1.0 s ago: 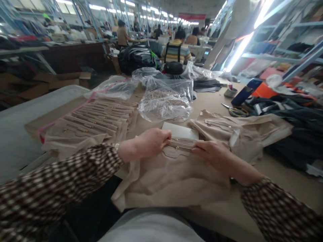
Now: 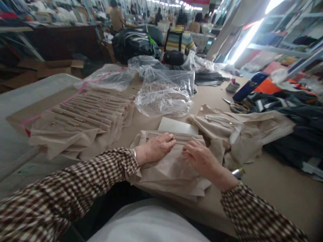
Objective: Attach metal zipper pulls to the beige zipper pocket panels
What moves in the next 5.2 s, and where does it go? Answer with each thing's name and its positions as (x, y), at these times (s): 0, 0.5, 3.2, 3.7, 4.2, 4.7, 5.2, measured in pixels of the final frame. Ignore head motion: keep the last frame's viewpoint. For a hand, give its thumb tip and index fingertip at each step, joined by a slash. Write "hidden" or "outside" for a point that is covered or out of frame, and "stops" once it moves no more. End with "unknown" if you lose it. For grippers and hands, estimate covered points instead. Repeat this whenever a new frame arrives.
beige zipper pocket panel: (230, 132) (230, 132) (241, 205) (186, 194) (210, 241) (171, 169) (167, 172)
left hand: (172, 148)/(176, 144) (170, 153)/(177, 143) (205, 154)/(197, 157) (205, 176)/(194, 175) (177, 215)/(162, 226) (165, 137)/(159, 137) (173, 168)/(180, 150)
right hand: (184, 152)/(184, 152) (198, 200)/(195, 204) unknown

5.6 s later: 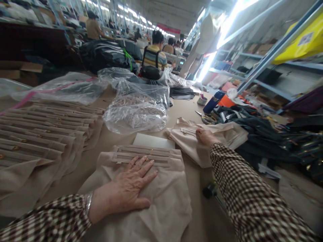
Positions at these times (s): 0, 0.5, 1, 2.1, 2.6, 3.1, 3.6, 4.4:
beige zipper pocket panel: (202, 143) (206, 138) outside (142, 202) (142, 202) hidden hidden hidden
beige zipper pocket panel: hidden hidden (187, 161) (195, 142) (201, 138) outside (144, 208) (130, 208)
left hand: (147, 203)/(158, 172) (151, 198)/(155, 175) (139, 189)/(138, 191) (136, 180)/(149, 175) (143, 179)/(145, 180) (122, 218)/(131, 216) (128, 165)/(126, 167) (140, 182)/(149, 177)
right hand: (199, 131)/(197, 132) (217, 121)/(216, 121) unknown

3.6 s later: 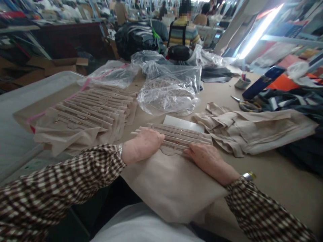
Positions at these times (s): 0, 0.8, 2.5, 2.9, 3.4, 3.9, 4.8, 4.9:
beige zipper pocket panel: (172, 178) (159, 177) (159, 177) hidden hidden hidden hidden hidden
beige zipper pocket panel: (257, 131) (257, 131) hidden (174, 180) (174, 176) (176, 173) stops
beige zipper pocket panel: hidden hidden hidden (248, 129) (248, 129) (248, 129) (251, 133) (251, 139)
left hand: (159, 141)/(157, 143) (168, 157)/(176, 155) (181, 173)/(155, 173) (165, 144)/(157, 144) (163, 139)/(159, 140) (175, 161)/(180, 153) (176, 155)/(182, 147) (176, 155)/(182, 148)
right hand: (186, 151)/(191, 153) (279, 137)/(279, 145) (221, 184)/(215, 175) (192, 150)/(196, 154) (190, 148)/(193, 152) (255, 136)/(244, 129) (263, 141)/(265, 143) (258, 146)/(262, 150)

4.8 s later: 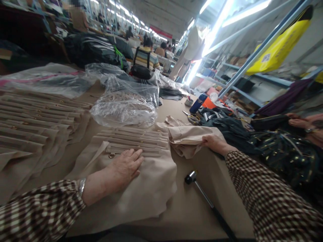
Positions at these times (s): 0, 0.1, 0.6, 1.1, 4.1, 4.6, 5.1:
beige zipper pocket panel: (192, 139) (192, 144) (192, 144) (225, 117) (114, 196) stops
left hand: (136, 169)/(143, 160) (137, 169)/(143, 160) (137, 168)/(143, 159) (155, 158)/(163, 154) (113, 173)/(118, 160) (144, 181)/(144, 163) (135, 178)/(140, 163)
right hand: (202, 144)/(204, 145) (200, 148)/(203, 151) (200, 152)/(204, 153) (237, 115)/(234, 119) unknown

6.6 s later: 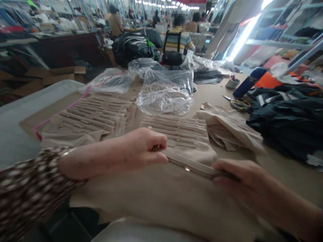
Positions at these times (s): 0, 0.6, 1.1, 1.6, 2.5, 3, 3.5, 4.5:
beige zipper pocket panel: (172, 195) (171, 174) (166, 172) (166, 172) (166, 172) hidden hidden hidden
beige zipper pocket panel: (232, 129) (232, 129) (232, 122) (254, 122) (249, 169) (211, 211) (189, 189) (176, 177)
left hand: (163, 158)/(156, 161) (163, 141)/(159, 140) (170, 157)/(177, 154) unknown
right hand: (210, 175)/(216, 182) (188, 146)/(192, 149) (235, 118)/(232, 119) (261, 121)/(254, 122) (243, 140)/(217, 142) outside unknown

